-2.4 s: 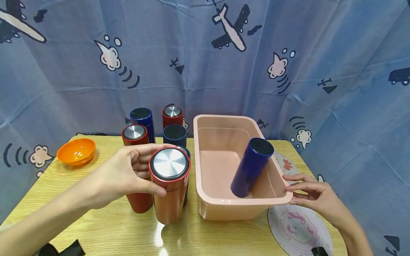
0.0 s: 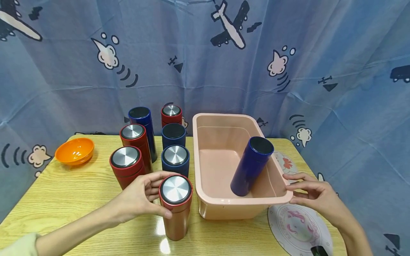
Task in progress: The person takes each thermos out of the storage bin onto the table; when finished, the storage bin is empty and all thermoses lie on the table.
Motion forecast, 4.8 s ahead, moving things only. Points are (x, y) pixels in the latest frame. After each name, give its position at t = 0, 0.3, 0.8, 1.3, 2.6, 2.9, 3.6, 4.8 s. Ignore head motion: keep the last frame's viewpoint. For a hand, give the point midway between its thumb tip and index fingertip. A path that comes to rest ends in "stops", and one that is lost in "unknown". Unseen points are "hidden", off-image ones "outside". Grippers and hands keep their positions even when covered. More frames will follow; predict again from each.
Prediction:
left hand: (184, 192) (182, 193) (179, 191) (179, 191) (150, 191) unknown

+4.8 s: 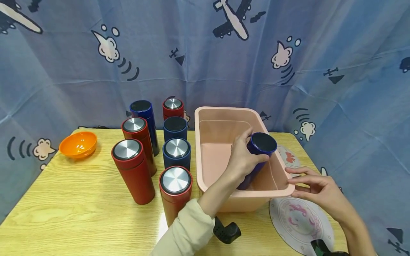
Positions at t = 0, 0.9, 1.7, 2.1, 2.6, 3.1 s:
blue thermos with black lid: (256, 160) (257, 163) (262, 166) (264, 164) (256, 163) (244, 155)
left hand: (268, 142) (271, 150) (277, 151) (278, 146) (268, 144) (253, 127)

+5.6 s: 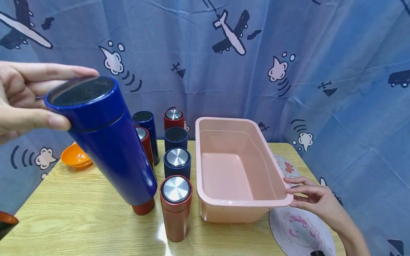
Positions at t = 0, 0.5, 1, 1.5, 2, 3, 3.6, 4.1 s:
blue thermos with black lid: hidden hidden (110, 188) (110, 199) (116, 210) (130, 212) (131, 211) hidden

